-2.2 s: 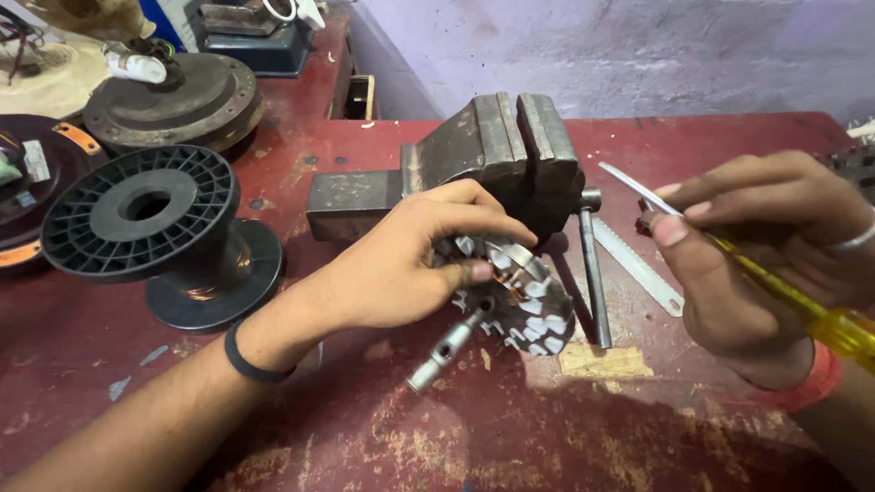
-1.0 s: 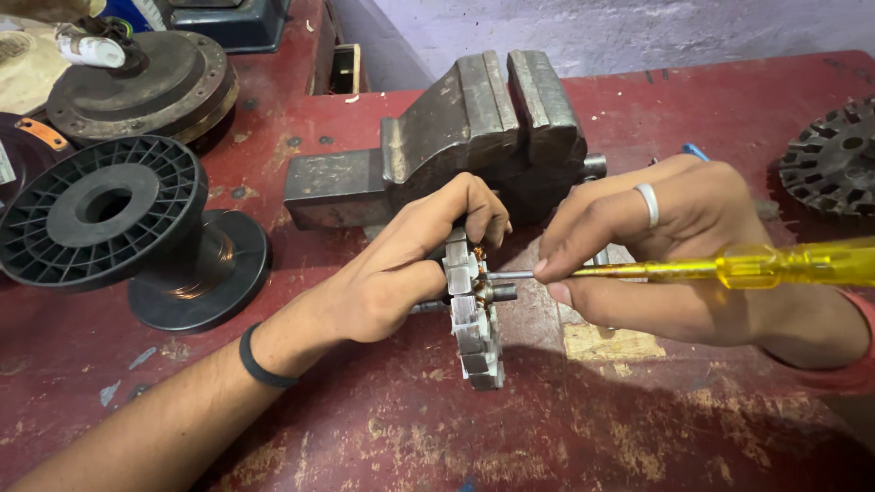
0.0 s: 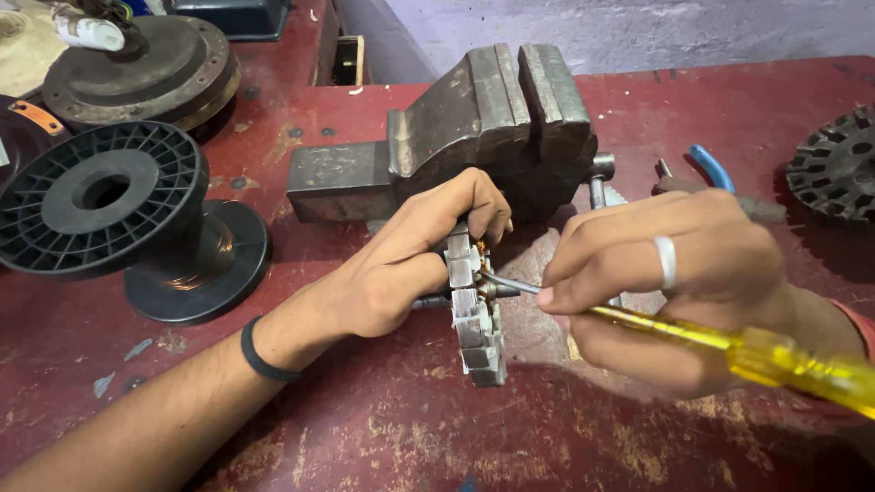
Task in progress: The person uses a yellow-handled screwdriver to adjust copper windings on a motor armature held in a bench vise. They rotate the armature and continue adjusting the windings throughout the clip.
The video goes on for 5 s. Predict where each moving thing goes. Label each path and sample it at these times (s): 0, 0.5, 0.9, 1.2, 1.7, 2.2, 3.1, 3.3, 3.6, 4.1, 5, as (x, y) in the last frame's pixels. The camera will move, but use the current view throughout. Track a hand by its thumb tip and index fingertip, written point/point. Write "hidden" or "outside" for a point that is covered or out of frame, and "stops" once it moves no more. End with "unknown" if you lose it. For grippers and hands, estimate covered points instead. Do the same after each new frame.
yellow-handled screwdriver: (704, 338) (678, 359) (611, 432) (597, 440) (645, 398) (681, 333) (721, 133) (705, 138) (661, 144) (668, 173) (741, 94)
motor armature with copper windings and shaft: (474, 303) (475, 304) (476, 303) (477, 304) (474, 304) (467, 291) (472, 267) (478, 264) (471, 257) (474, 254) (477, 260)
left hand: (445, 267)/(463, 232) (449, 264)/(464, 232) (446, 265)/(462, 232) (448, 265)/(463, 233) (449, 268)/(465, 233) (393, 267)/(454, 247) (482, 234)/(480, 175) (490, 252)/(488, 187) (489, 260)/(482, 185) (492, 257)/(486, 185) (486, 231)/(468, 184)
right hand: (581, 315)/(571, 310) (556, 322)/(545, 311) (535, 353)/(536, 334) (507, 335)/(535, 344) (548, 325)/(547, 315) (588, 254)/(599, 234) (617, 185)/(590, 185) (591, 183)/(574, 187) (561, 207)/(551, 198) (540, 216)/(541, 210) (631, 143)/(595, 163)

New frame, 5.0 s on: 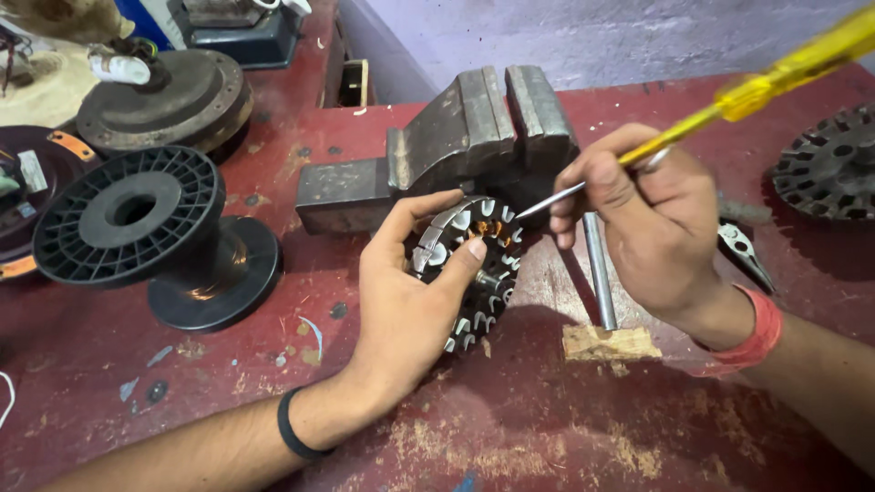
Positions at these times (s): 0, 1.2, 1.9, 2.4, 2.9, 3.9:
yellow-handled screwdriver: (700, 119) (579, 109) (604, 134) (575, 172) (626, 141) (577, 256)
motor armature with copper windings and shaft: (472, 271) (473, 284) stops
left hand: (479, 244)/(462, 200) (483, 250)/(468, 209) (476, 262)/(468, 211) (488, 271)/(480, 220) (481, 273)/(470, 220) (502, 276)/(486, 222)
right hand: (606, 163)/(576, 181) (507, 183)/(508, 204) (517, 201)/(510, 212) (509, 239)/(509, 233) (520, 211)/(521, 208) (517, 271)/(514, 257)

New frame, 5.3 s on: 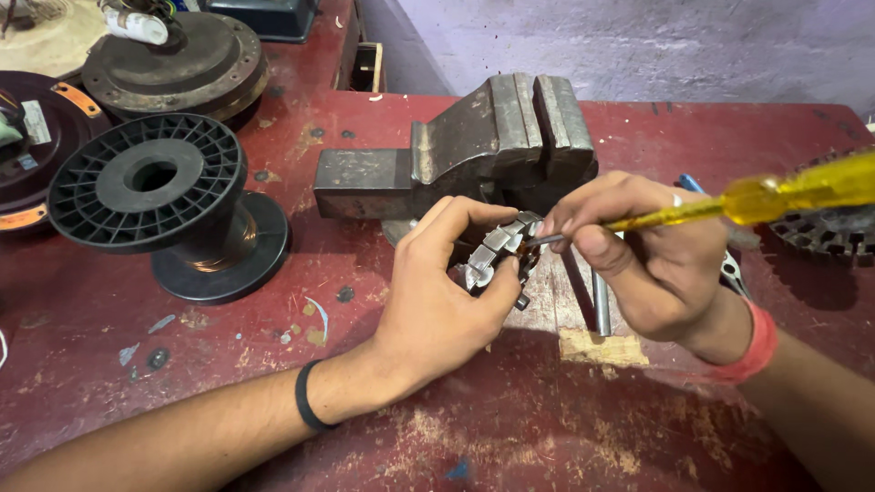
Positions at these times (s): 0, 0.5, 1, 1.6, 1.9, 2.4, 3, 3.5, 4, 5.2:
yellow-handled screwdriver: (704, 209) (676, 190) (663, 199) (689, 186) (671, 204) (698, 212) (672, 174) (638, 198) (723, 187) (526, 290)
left hand: (508, 259)/(509, 219) (511, 268)/(508, 218) (510, 266)/(509, 217) (512, 267)/(512, 214) (514, 265)/(512, 216) (512, 265)/(514, 215) (508, 265)/(511, 216) (510, 267)/(516, 215) (467, 227)/(508, 212) (463, 222)/(495, 199)
right hand: (587, 233)/(576, 228) (559, 233)/(554, 226) (552, 239)/(554, 228) (563, 233)/(565, 227) (557, 242)/(560, 239) (566, 251)/(576, 237) (559, 227)/(560, 218) (544, 244)/(551, 240) (638, 228)/(619, 242) (515, 251)/(511, 236)

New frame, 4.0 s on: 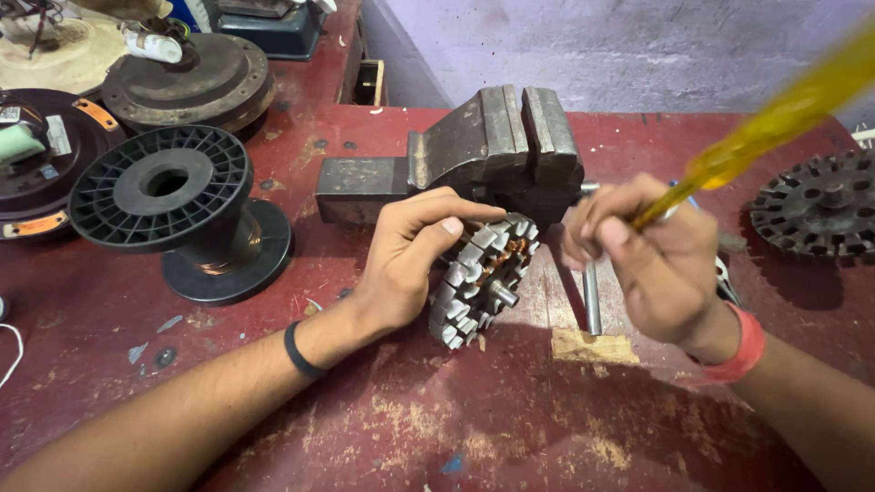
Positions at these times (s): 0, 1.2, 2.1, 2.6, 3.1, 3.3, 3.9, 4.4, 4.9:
yellow-handled screwdriver: (688, 186) (513, 287) (499, 214) (523, 190) (509, 208) (501, 216) (599, 116) (638, 79) (663, 131)
motor armature with copper windings and shaft: (484, 280) (471, 266) (495, 288) (490, 288) (495, 291) (498, 292) (485, 282) (480, 273) (476, 275)
left hand: (456, 226)/(496, 213) (453, 223)/(483, 201) (471, 253)/(504, 227) (463, 256)/(504, 221) (465, 263)/(507, 224) (469, 261)/(508, 227) (457, 248)/(495, 215) (466, 227)/(497, 201) (460, 229)/(493, 206)
right hand: (613, 225)/(596, 239) (502, 250)/(498, 236) (537, 267)/(536, 263) (531, 265)/(531, 267) (536, 273)/(532, 262) (539, 273)/(531, 266) (623, 198)/(587, 216) (650, 141)/(599, 192) (583, 190)/(557, 197)

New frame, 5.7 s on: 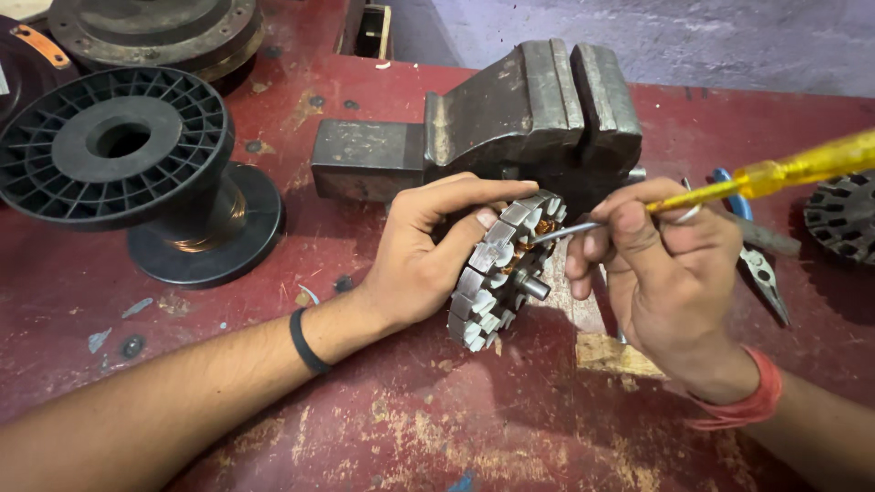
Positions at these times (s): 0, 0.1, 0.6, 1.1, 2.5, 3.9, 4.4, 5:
yellow-handled screwdriver: (720, 190) (720, 198) (732, 184) (736, 215) (686, 166) outside (874, 229) outside
motor armature with copper windings and shaft: (506, 272) (503, 271) (499, 268) (498, 268) (493, 268) (558, 297) (566, 322) (540, 261)
left hand: (491, 215)/(529, 191) (490, 214)/(527, 191) (480, 211)/(516, 188) (478, 209)/(516, 188) (473, 207)/(509, 186) (544, 275)/(560, 205) (562, 306)/(563, 220) (544, 236)/(536, 202)
right hand: (627, 213)/(601, 225) (626, 214)/(600, 225) (630, 201)/(596, 202) (614, 225)/(587, 223) (563, 203)/(552, 218) outside/(798, 209) (734, 240)/(657, 244) (730, 258)/(680, 247)

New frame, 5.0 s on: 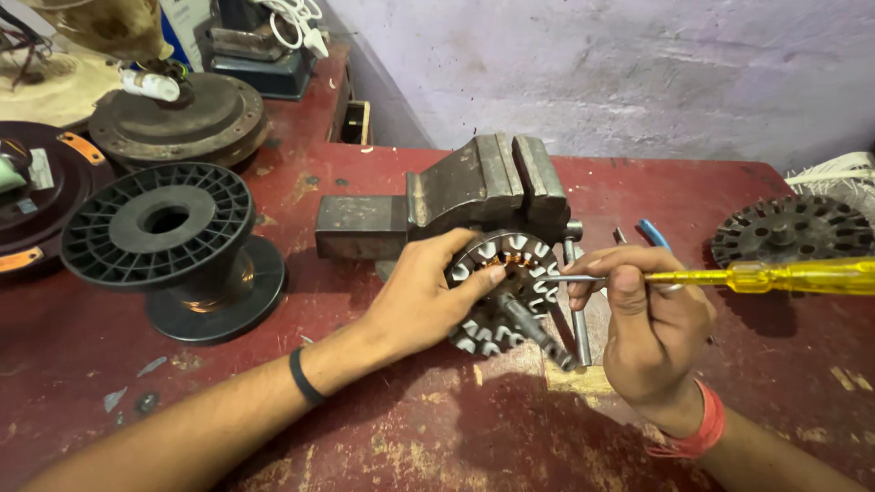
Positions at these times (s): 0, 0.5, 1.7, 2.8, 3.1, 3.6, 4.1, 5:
yellow-handled screwdriver: (714, 276) (678, 291) (671, 321) (669, 312) (693, 312) (682, 313) (681, 313) (652, 344)
left hand: (501, 270)/(494, 246) (504, 294)/(506, 255) (490, 292)/(498, 263) (505, 292)/(509, 259) (503, 291)/(506, 256) (503, 283)/(503, 256) (501, 277)/(499, 249) (498, 287)/(500, 261)
right hand: (624, 271)/(595, 268) (582, 276)/(572, 272) (574, 294)/(565, 283) (574, 291)/(565, 285) (606, 295)/(589, 286) (599, 292)/(580, 283) (603, 292)/(582, 278) (566, 301)/(554, 291)

